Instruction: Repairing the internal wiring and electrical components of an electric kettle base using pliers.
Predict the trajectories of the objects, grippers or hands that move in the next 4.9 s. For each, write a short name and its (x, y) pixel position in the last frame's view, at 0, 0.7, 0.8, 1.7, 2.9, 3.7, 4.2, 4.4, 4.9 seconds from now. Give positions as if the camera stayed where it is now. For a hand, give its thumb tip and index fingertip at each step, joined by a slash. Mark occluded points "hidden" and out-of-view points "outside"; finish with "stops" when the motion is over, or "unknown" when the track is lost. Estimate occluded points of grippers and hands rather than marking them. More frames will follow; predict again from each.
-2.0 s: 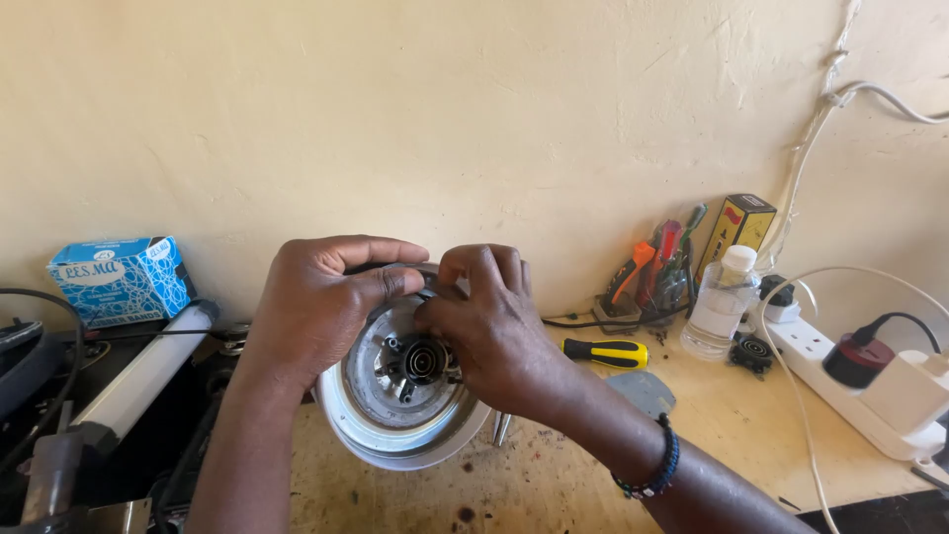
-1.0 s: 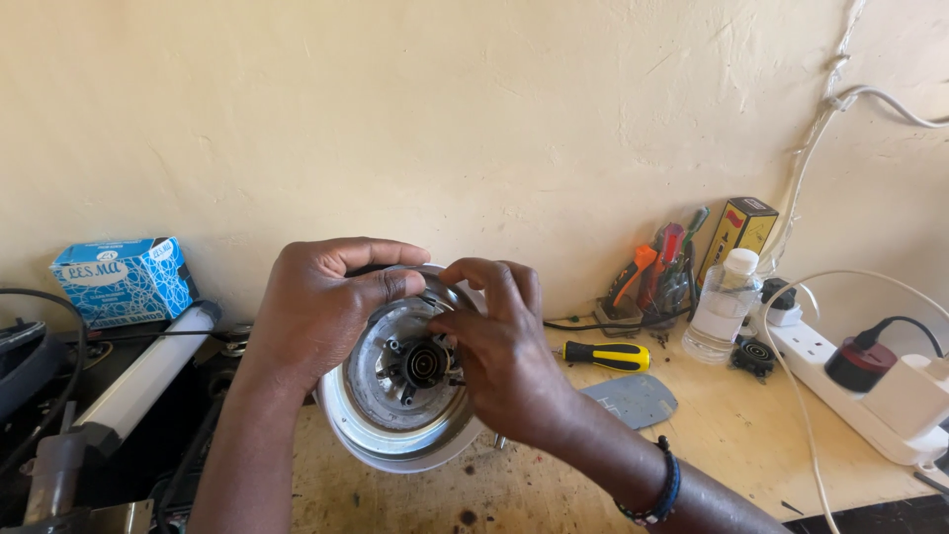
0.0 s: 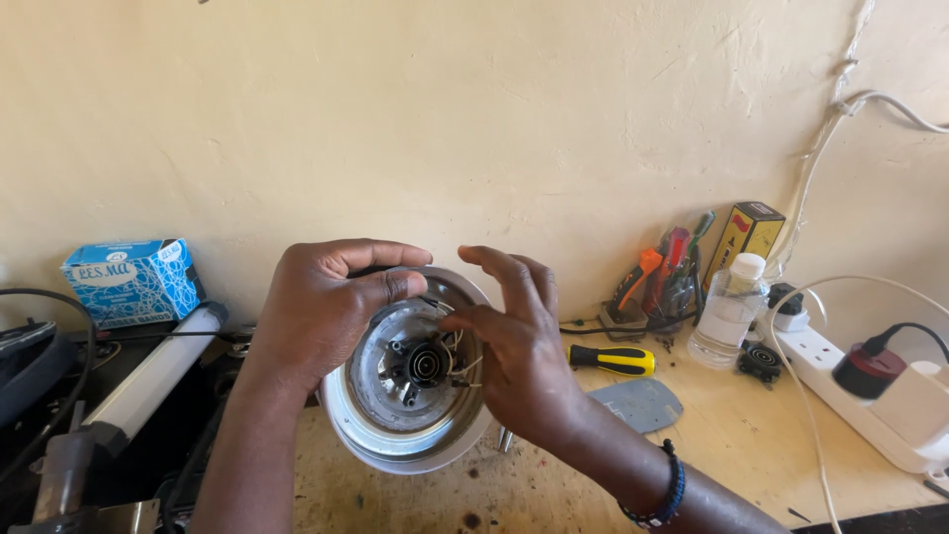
right hand: (492, 328)/(441, 319) (486, 328)/(434, 329) (465, 321)/(438, 317) (480, 321)/(447, 324) (494, 328)/(440, 323) (512, 349)/(433, 333) (534, 265)/(526, 264) (628, 282)/(634, 307) (704, 277)/(679, 280)

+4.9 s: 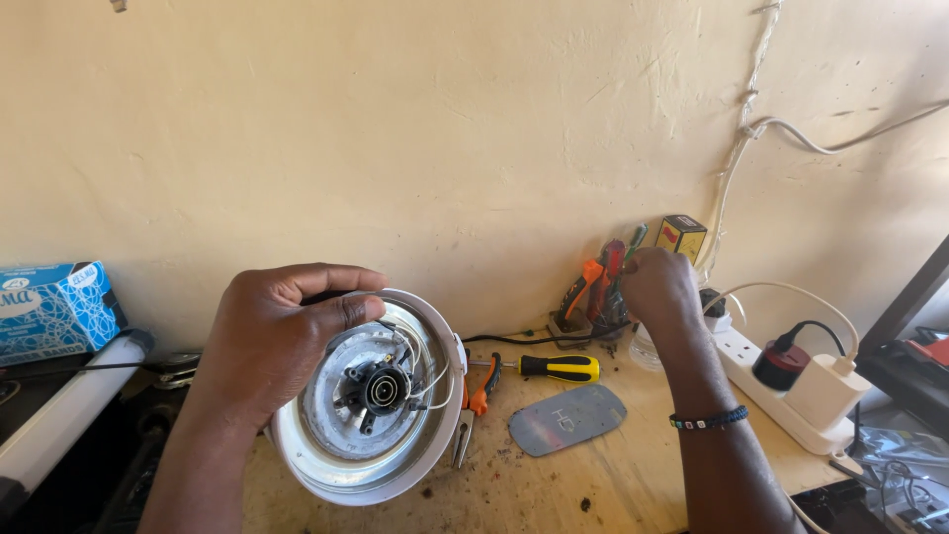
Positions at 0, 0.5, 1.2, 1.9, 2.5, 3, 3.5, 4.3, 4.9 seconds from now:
thin metal tweezers: hidden (613, 257) (523, 283) (460, 350) (459, 357) (527, 300) (615, 303) (608, 313) (607, 275)
right hand: (644, 287)/(623, 290) (672, 215)/(659, 220) (506, 288)/(505, 282) (437, 358)/(427, 350) (442, 353)/(432, 365) (525, 309)/(515, 311) (622, 325)/(613, 329) (598, 322)/(605, 332) (595, 295)/(601, 309)

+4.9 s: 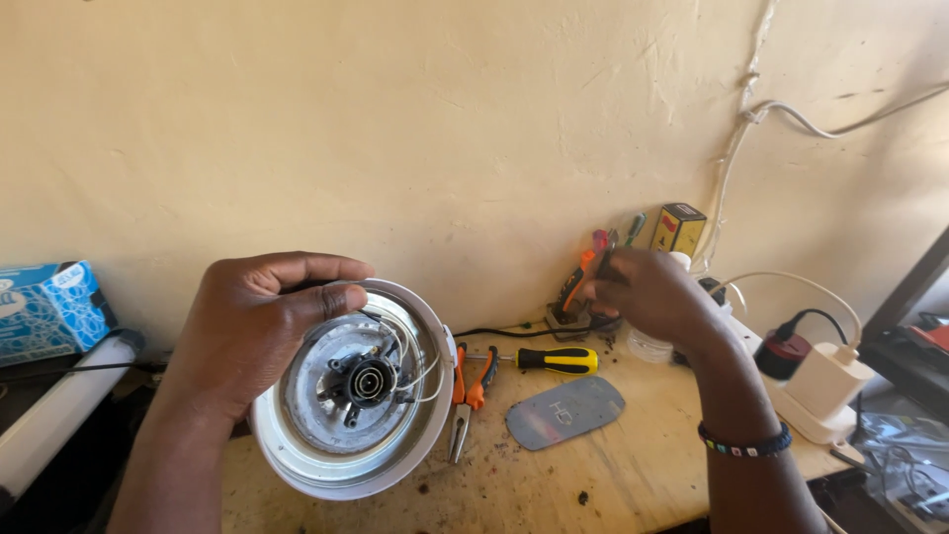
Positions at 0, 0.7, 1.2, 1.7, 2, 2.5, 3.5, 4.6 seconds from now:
electric kettle with open base: (353, 390) (351, 391) (354, 391) (358, 393) (348, 395) (332, 404) (346, 389) (345, 348)
orange-handled needle-nose pliers: (467, 399) (467, 399) (467, 399) (469, 401) (464, 402) (483, 331) (514, 261) (436, 264)
thin metal tweezers: (603, 267) (639, 230) hidden hidden hidden hidden hidden hidden
left hand: (363, 298)/(367, 279) (360, 299)/(365, 281) (363, 299)/(367, 280) (365, 300)/(371, 281) (347, 304)/(354, 280) (316, 310)/(322, 283) (256, 327)/(257, 300) (329, 230)/(318, 250)
right hand: (591, 288)/(598, 302) (638, 251)/(629, 244) (563, 285)/(556, 282) (490, 396)/(451, 377) (497, 390)/(443, 393) (492, 347)/(473, 314) (547, 231)/(534, 220) (439, 217)/(448, 187)

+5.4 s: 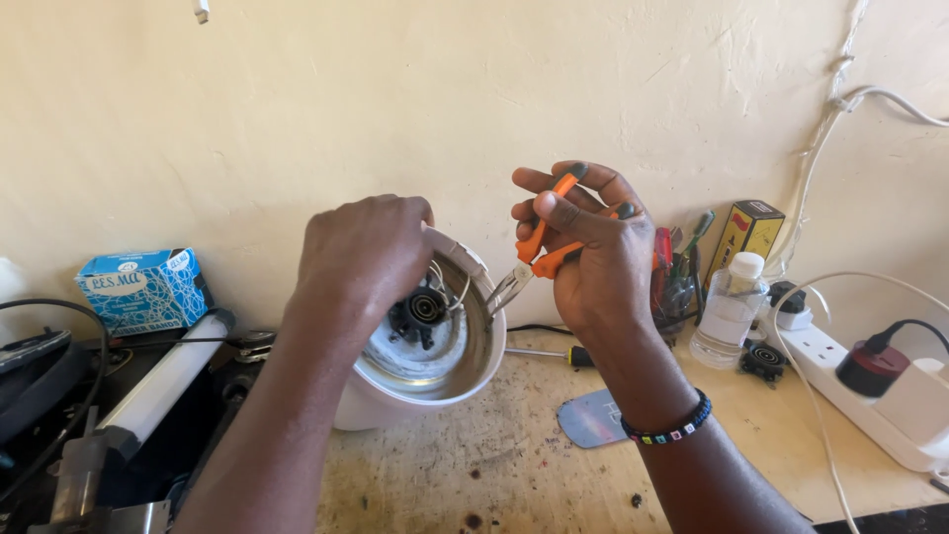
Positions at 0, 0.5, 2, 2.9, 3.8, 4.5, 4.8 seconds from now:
electric kettle with open base: (418, 329) (416, 327) (408, 325) (395, 325) (389, 327) stops
orange-handled needle-nose pliers: (540, 252) (516, 258) (486, 264) (480, 256) (468, 262) (477, 254) (485, 264)
left hand: (398, 242)/(415, 249) (400, 241)/(418, 235) (389, 230)/(419, 228) (392, 220)/(414, 227) (395, 216)/(409, 219) (406, 221)/(416, 226) (402, 223)/(416, 228)
right hand: (540, 199)/(558, 178) (522, 208)/(527, 176) (495, 202)/(495, 173) (475, 212)/(488, 146) (457, 228)/(462, 177) (470, 206)/(473, 159) (469, 229)/(461, 189)

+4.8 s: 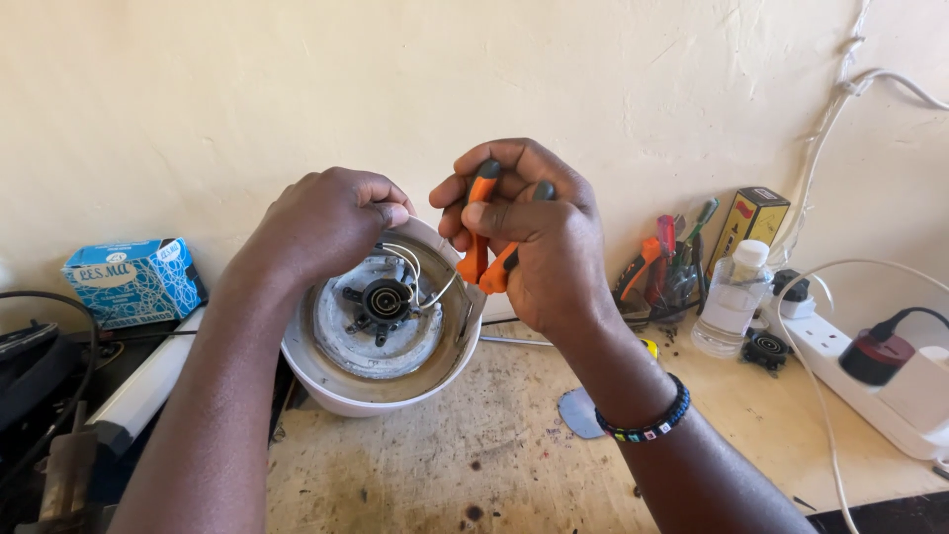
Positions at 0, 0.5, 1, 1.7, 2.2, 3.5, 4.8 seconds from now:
orange-handled needle-nose pliers: (486, 255) (481, 241) (445, 257) (445, 250) (459, 275) (426, 276) (443, 267)
left hand: (399, 213)/(414, 218) (397, 212)/(414, 217) (374, 213)/(382, 240) (392, 239)/(400, 241) (369, 217)/(363, 242) (374, 228)/(342, 235) (388, 214)/(407, 213)
right hand: (469, 219)/(462, 177) (473, 193)/(483, 133) (430, 220)/(428, 165) (414, 243)/(406, 220) (450, 203)/(420, 224) (405, 256)/(372, 236) (439, 219)/(442, 152)

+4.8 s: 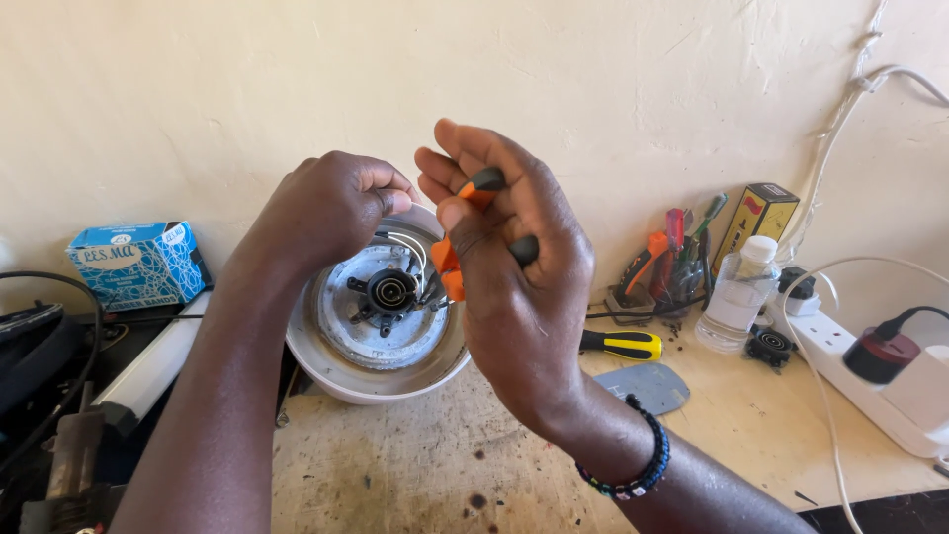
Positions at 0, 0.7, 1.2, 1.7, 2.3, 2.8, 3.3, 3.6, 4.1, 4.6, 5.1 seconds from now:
orange-handled needle-nose pliers: (457, 252) (455, 217) (451, 221) (445, 245) (477, 234) (460, 242) (448, 217) (440, 202) (477, 209) (482, 234) (488, 251)
left hand: (396, 200)/(414, 200) (368, 204)/(390, 232) (375, 203)/(386, 233) (384, 214)/(392, 241) (396, 202)/(415, 205) (398, 201)/(416, 202) (379, 207)/(365, 216) (381, 213)/(380, 234) (374, 205)/(380, 228) (376, 210)/(368, 214) (402, 207)/(382, 224)
right hand: (454, 204)/(459, 135) (459, 228)/(421, 179) (458, 233)/(423, 192) (437, 237)/(406, 198) (478, 158)/(474, 121) (473, 198)/(456, 171) (440, 207)/(410, 196) (412, 210)/(406, 176) (447, 206)/(449, 197) (455, 215)/(446, 223) (456, 220)/(447, 228)

